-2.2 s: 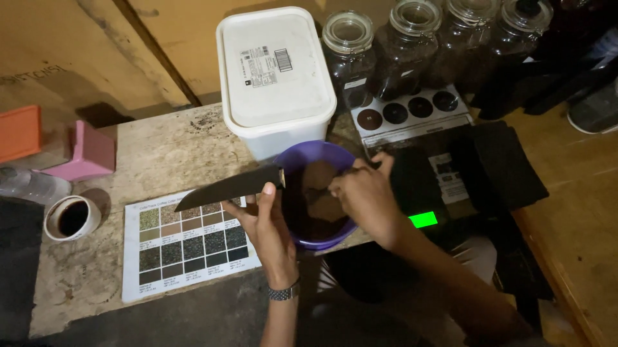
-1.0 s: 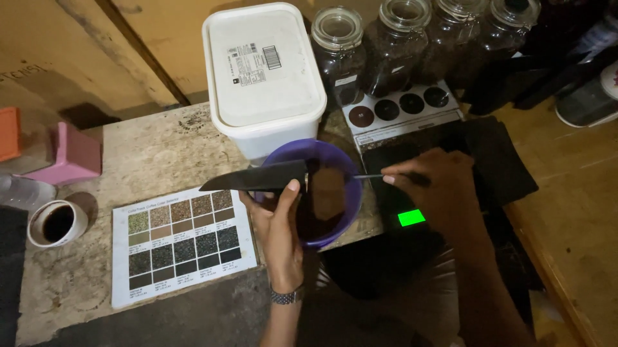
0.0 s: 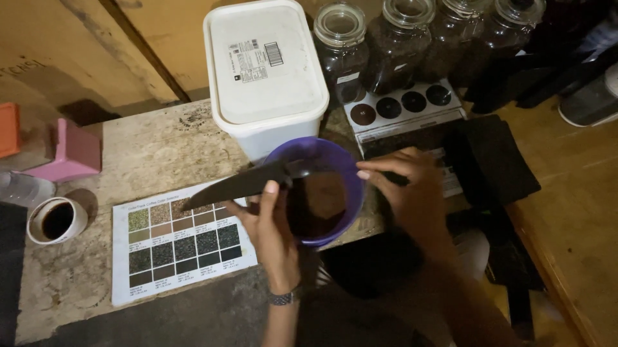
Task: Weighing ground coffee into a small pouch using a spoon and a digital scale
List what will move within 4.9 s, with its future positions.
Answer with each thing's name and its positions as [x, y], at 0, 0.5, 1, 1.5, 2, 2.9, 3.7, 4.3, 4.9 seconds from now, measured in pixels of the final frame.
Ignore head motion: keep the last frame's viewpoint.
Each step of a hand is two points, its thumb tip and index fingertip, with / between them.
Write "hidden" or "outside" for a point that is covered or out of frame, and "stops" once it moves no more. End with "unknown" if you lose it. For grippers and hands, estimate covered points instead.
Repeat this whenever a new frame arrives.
small black pouch: [239, 185] [224, 187] [231, 180] [258, 177] [291, 176] [312, 178] [323, 172] [321, 170] [432, 138]
metal spoon: [333, 169] [318, 173] [317, 179] [358, 177] [345, 179] hidden [349, 181] stops
left hand: [275, 184]/[228, 188] [260, 181]/[213, 204] [270, 178]/[213, 192] [299, 179]/[240, 171] [325, 186]/[273, 165] [290, 185]/[326, 167] [300, 189]/[236, 176] [315, 193]/[250, 169] [316, 187]/[255, 165]
right hand: [357, 174]/[357, 166] [331, 175]/[327, 176] [331, 184]/[331, 185] [386, 176]/[385, 173] [361, 182]/[357, 177] [366, 179]/[367, 163] [357, 156]/[359, 154] [357, 157]/[359, 153] [485, 132]/[489, 127]

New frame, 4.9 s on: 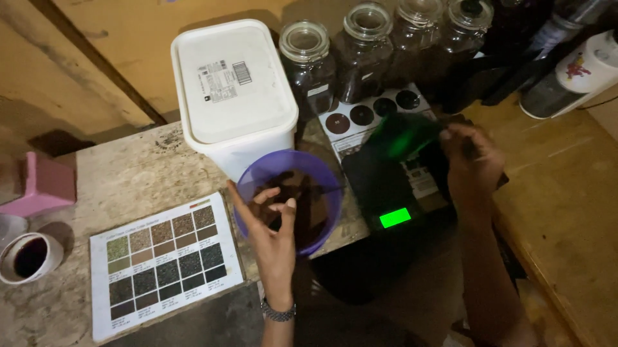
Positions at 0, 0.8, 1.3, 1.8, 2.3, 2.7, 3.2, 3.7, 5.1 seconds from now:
small black pouch: [398, 143] [390, 167] [391, 165] [391, 164] [390, 165] [386, 165] [386, 169] [380, 161] [187, 208]
metal spoon: [323, 190] [323, 190] [323, 190] [323, 190] [323, 190] [323, 190] [323, 190] hidden [303, 184]
left hand: [288, 201]/[227, 183] [294, 202]/[233, 183] [294, 202]/[235, 182] [296, 201]/[236, 181] [296, 201]/[235, 183] [295, 203]/[234, 184] [290, 206]/[248, 180] [329, 196]/[350, 183] [202, 216]/[199, 191]
right hand: [445, 133]/[448, 129] [429, 150]/[426, 142] [438, 151]/[438, 142] [435, 155]/[433, 148] [431, 155]/[431, 146] [421, 159]/[424, 147] [423, 152]/[426, 145] [415, 140]/[419, 138] [313, 191]/[321, 194]

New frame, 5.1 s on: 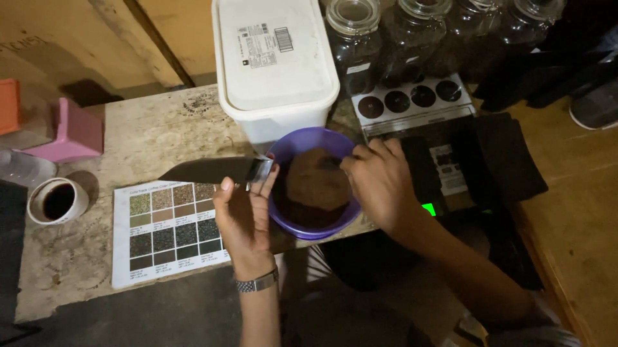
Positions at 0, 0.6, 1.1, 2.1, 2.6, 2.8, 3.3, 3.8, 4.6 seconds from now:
small black pouch: [218, 172] [219, 168] [239, 166] [255, 178] [324, 170] [322, 174] [332, 156] [328, 159] [429, 152]
metal spoon: [336, 164] [308, 170] [350, 166] [345, 158] [366, 175] [363, 176] [358, 177] [353, 179] [353, 179]
left hand: [233, 182]/[232, 157] [235, 179]/[222, 152] [282, 173]/[235, 159] [275, 178]/[250, 170] [294, 174]/[326, 158] [292, 170]/[329, 177] [289, 169]/[342, 168] [338, 184]/[279, 146] [335, 179]/[293, 145]
right hand: [346, 172]/[353, 176] [319, 170]/[317, 175] [369, 166]/[366, 161] [372, 166]/[375, 158] [363, 180]/[362, 170] [368, 169]/[372, 158] [366, 144]/[368, 140] [362, 141]/[365, 138] [485, 134]/[490, 129]

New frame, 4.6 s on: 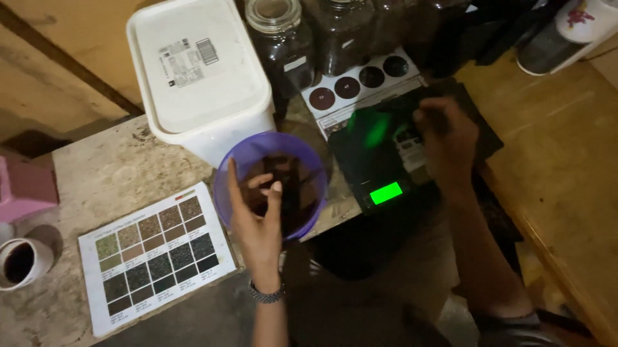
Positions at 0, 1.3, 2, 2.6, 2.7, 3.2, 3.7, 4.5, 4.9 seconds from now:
small black pouch: [372, 138] [377, 146] [374, 146] [376, 145] [376, 146] [372, 148] [365, 144] [207, 187] [159, 207]
metal spoon: [306, 178] [306, 178] [306, 178] [306, 178] [306, 178] [306, 178] hidden hidden [288, 188]
left hand: [278, 186]/[228, 161] [281, 183]/[236, 159] [281, 184]/[237, 158] [281, 184]/[238, 159] [282, 183]/[238, 158] [280, 186]/[234, 161] [304, 182]/[320, 171] [212, 203]/[205, 163] [174, 215]/[167, 195]
right hand: [419, 109]/[423, 103] [418, 131]/[420, 120] [418, 132]/[418, 121] [419, 130]/[419, 120] [418, 129]/[418, 119] [409, 130]/[411, 121] [405, 124]/[411, 122] [290, 174]/[284, 160] [300, 183]/[302, 186]

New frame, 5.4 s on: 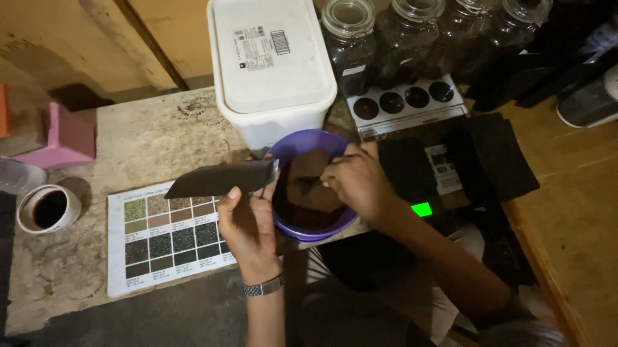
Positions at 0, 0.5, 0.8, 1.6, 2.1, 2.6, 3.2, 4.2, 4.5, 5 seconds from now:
small black pouch: [224, 179] [247, 177] [259, 176] [255, 179] [303, 171] [340, 162] [364, 140] [424, 159] stops
metal spoon: [315, 183] [354, 171] [364, 166] [347, 163] hidden hidden hidden [358, 179] stops
left hand: [243, 190]/[231, 163] [279, 183]/[257, 174] [292, 181]/[261, 164] [283, 178]/[255, 167] [306, 184]/[311, 164] [308, 174]/[335, 172] [330, 180]/[267, 152] [329, 179]/[277, 148] stops
right hand: [324, 180]/[333, 188] [375, 173]/[377, 167] [388, 170]/[389, 164] [373, 170]/[374, 159] [366, 177]/[371, 163] [371, 146]/[375, 141] [410, 133]/[412, 130] [467, 141]/[466, 139] [472, 144]/[470, 136] [470, 150]/[471, 141]

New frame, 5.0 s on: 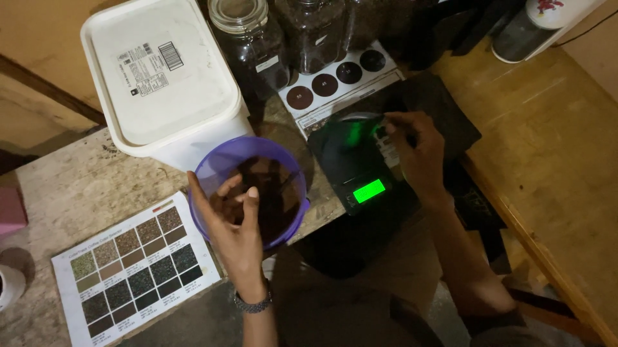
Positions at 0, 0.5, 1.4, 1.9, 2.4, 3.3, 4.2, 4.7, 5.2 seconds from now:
small black pouch: [351, 142] [352, 142] [351, 142] [350, 141] [351, 141] [353, 148] [404, 151] [498, 144] [582, 118]
left hand: [250, 191]/[186, 177] [254, 190]/[191, 175] [255, 190]/[194, 172] [254, 191]/[193, 175] [255, 191]/[195, 174] [329, 167]/[307, 141] [405, 148]/[401, 143] [501, 127]/[494, 123] [601, 106]/[581, 100]
right hand: [389, 123]/[388, 113] [391, 131]/[388, 121] [392, 131]/[391, 123] [385, 133]/[387, 119] [367, 133]/[372, 110] [372, 133]/[375, 128] [418, 140]/[424, 138] [482, 144]/[517, 116] [516, 139]/[591, 113]

